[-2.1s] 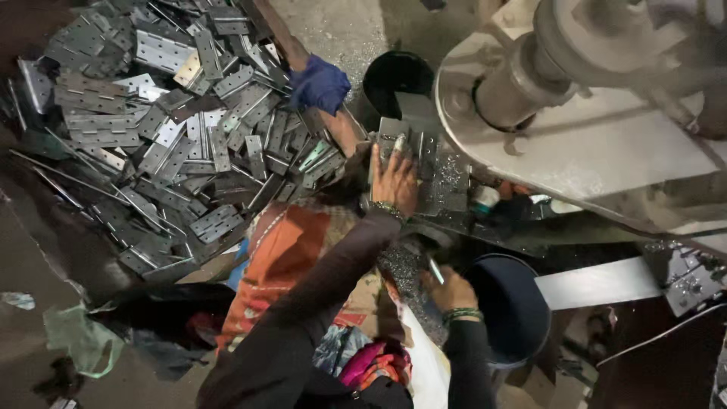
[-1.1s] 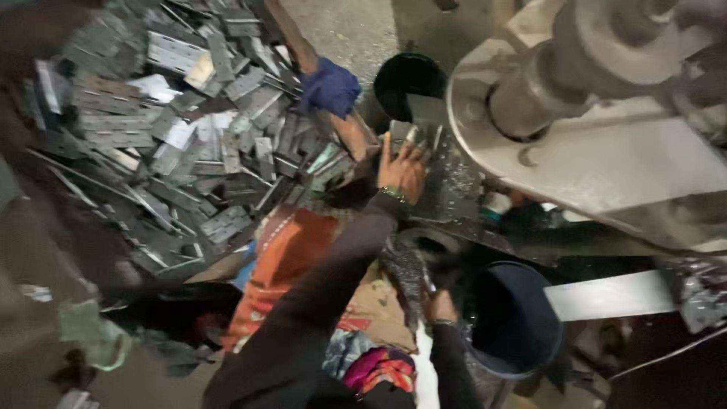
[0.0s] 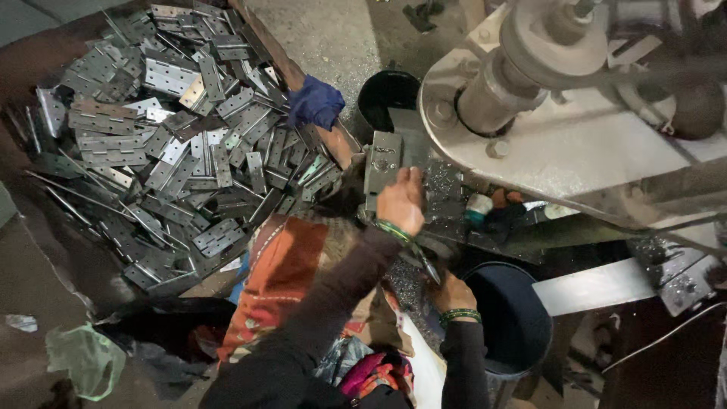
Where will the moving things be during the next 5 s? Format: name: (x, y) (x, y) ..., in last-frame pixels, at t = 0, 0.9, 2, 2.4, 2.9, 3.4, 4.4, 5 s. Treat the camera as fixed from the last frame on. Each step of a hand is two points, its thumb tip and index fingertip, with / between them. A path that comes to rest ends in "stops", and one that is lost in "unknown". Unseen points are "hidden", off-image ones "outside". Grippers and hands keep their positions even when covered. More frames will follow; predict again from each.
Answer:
metal machine lever handle: (432, 272) (415, 294) (413, 301) (418, 300) (439, 297) (447, 307) (441, 299) (442, 294)
steel hinge: (413, 191) (400, 194) (397, 180) (397, 171) (409, 168) (301, 191) hidden hidden
left hand: (423, 203)/(417, 182) (398, 219)/(399, 196) (400, 214)/(401, 190) (404, 201)/(401, 179) (406, 204)/(405, 191) (301, 204)/(300, 185) (256, 178)/(241, 158) (246, 160)/(237, 147)
right hand: (425, 278)/(435, 274) (405, 301)/(418, 309) (402, 306)/(420, 311) (413, 307)/(424, 308) (427, 307)/(447, 311) (434, 317)/(451, 314) (429, 308)/(442, 306) (431, 300)/(444, 296)

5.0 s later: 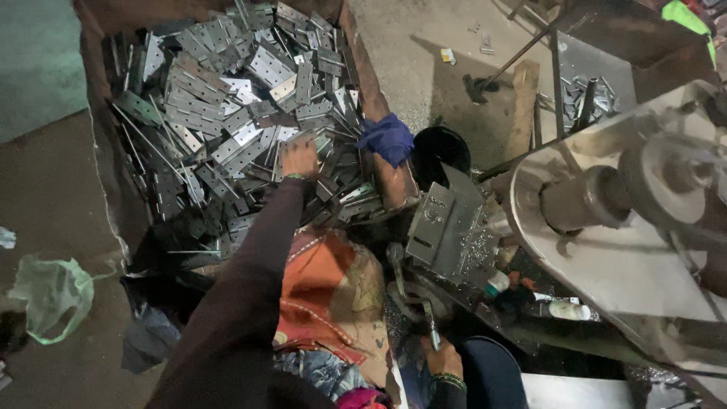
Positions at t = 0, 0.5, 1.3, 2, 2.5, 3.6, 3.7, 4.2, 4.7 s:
metal machine lever handle: (434, 335) (424, 332) (428, 332) (417, 333) (429, 335) (439, 326) (435, 332) stops
steel hinge: (298, 149) (394, 218) (439, 234) (444, 234) (446, 233) (447, 236) (448, 235) (447, 229) (452, 219)
left hand: (316, 151)/(313, 136) (404, 227)/(395, 213) (435, 251)/(439, 234) (435, 259)/(439, 244) (434, 260)/(440, 243) (437, 264)/(442, 243) (439, 262)/(444, 242) (438, 251)/(444, 237) (440, 244)/(446, 227)
right hand: (423, 337)/(434, 338) (414, 338)/(426, 336) (416, 335)/(429, 337) (416, 330)/(420, 346) (427, 330)/(432, 342) (436, 326)/(441, 337) (430, 331)/(435, 341) stops

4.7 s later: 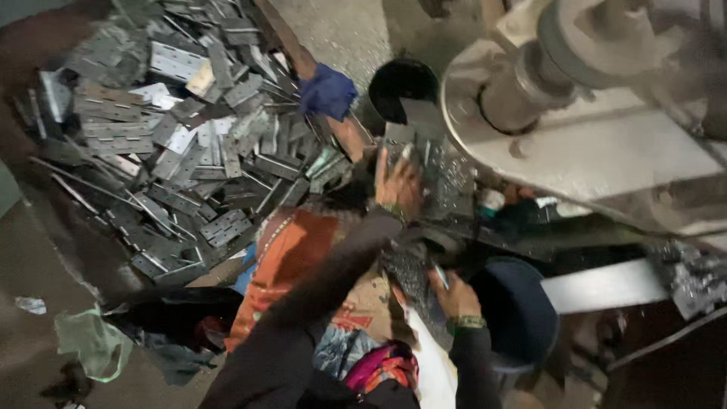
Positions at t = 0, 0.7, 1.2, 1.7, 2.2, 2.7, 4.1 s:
metal machine lever handle: (441, 276) (429, 276) (436, 268) (436, 265) (437, 268) (427, 280) (437, 276)
steel hinge: (421, 158) (422, 146) (421, 160) (423, 215) (419, 192) (419, 175) (423, 156)
left hand: (417, 187)/(419, 168) (422, 168)/(423, 150) (414, 194)/(420, 167) (428, 217)/(434, 199) (426, 217)/(426, 194) (420, 200)/(420, 176) (416, 192)/(418, 173)
right hand: (434, 276)/(444, 284) (428, 279)/(437, 292) (432, 272)/(445, 277) (430, 272)/(445, 270) (430, 275)/(443, 272) (421, 283)/(433, 287) (429, 283)/(443, 290)

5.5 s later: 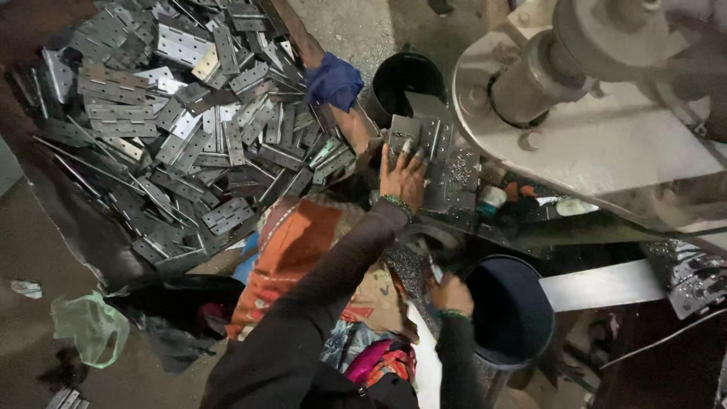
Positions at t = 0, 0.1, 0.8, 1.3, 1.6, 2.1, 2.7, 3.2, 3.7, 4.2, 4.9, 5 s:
metal machine lever handle: (435, 272) (428, 273) (446, 267) (448, 268) (449, 268) (442, 267) (436, 270) (442, 262) (441, 272) (438, 270) (440, 273) (430, 275)
steel hinge: (429, 143) (431, 141) (404, 177) hidden hidden hidden hidden hidden hidden hidden hidden hidden
steel hinge: hidden hidden hidden hidden (297, 127) (295, 145) (423, 185) (423, 175) (426, 167) (428, 159) (428, 150) (429, 149)
left hand: (424, 184)/(424, 160) (426, 178)/(427, 156) (410, 194)/(414, 170) (316, 156)/(312, 145) (313, 142)/(310, 139) (311, 148)/(296, 134) (420, 207)/(434, 188) (426, 194)/(425, 175) (420, 195)/(423, 170) (422, 187)/(426, 161) (423, 179)/(427, 159) (422, 180)/(424, 159)
right hand: (430, 279)/(443, 288) (421, 280)/(434, 291) (435, 274)/(448, 271) (440, 274)/(452, 275) (439, 274)/(450, 273) (433, 273)/(443, 270) (429, 276)/(440, 275) (438, 271)/(448, 271) (434, 278)/(444, 282) (429, 275)/(439, 281) (431, 279)/(444, 281) (422, 281)/(436, 285)

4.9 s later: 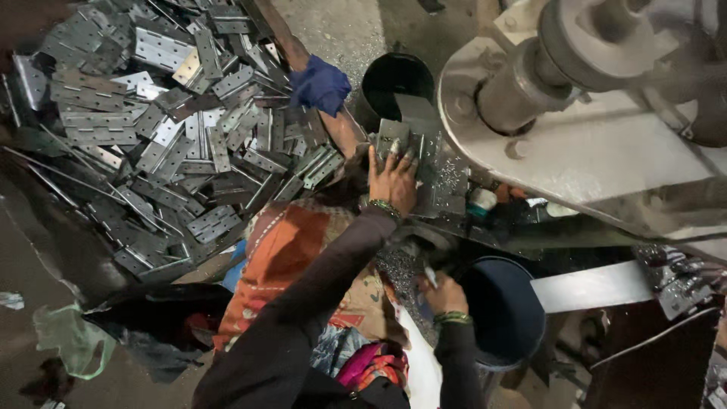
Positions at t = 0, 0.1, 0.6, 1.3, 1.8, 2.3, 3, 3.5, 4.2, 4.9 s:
metal machine lever handle: (431, 276) (421, 278) (423, 277) (414, 283) (429, 267) (430, 267) (429, 265) (417, 281) (422, 277) (431, 272)
steel hinge: (416, 153) (417, 153) (414, 151) (416, 141) (410, 187) (423, 224) (403, 184) (410, 177) (413, 166) (413, 158)
left hand: (411, 183)/(415, 163) (411, 184)/(412, 163) (413, 183)/(413, 162) (408, 167)/(415, 146) (403, 217)/(410, 194) (415, 224)/(430, 215) (412, 212)/(409, 184) (404, 208)/(408, 182) (407, 201)/(411, 176) (411, 193)/(411, 173)
right hand: (422, 282)/(435, 284) (413, 284)/(427, 288) (415, 284)/(429, 287) (404, 283)/(417, 287) (421, 275)/(433, 274) (420, 269)/(437, 268) (421, 272)/(434, 269) (408, 287)/(420, 295) (415, 283)/(426, 288) (421, 282)/(434, 282)

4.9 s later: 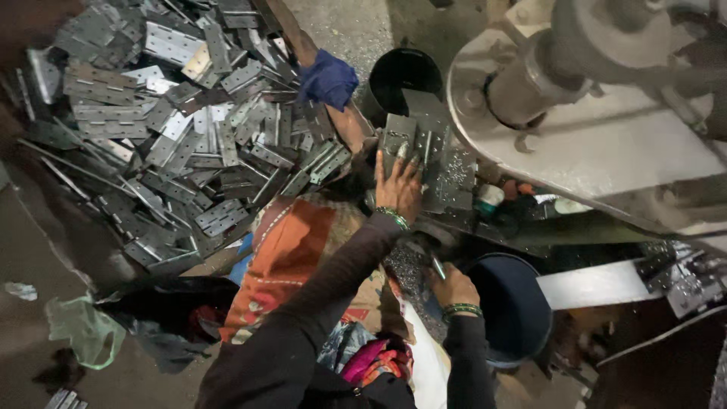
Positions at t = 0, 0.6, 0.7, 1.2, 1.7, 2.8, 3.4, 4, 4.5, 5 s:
steel hinge: (421, 152) (423, 148) (422, 148) (424, 137) (429, 132) hidden hidden hidden hidden hidden
steel hinge: hidden hidden hidden hidden hidden (305, 121) (356, 163) (423, 195) (427, 186) (419, 175)
left hand: (420, 187)/(420, 167) (423, 184)/(424, 162) (423, 185)/(423, 162) (422, 176)/(421, 157) (419, 165)/(420, 150) (323, 123)/(300, 114) (333, 156)/(328, 151) (419, 232)/(438, 210) (433, 222)/(437, 191) (421, 199)/(420, 177)

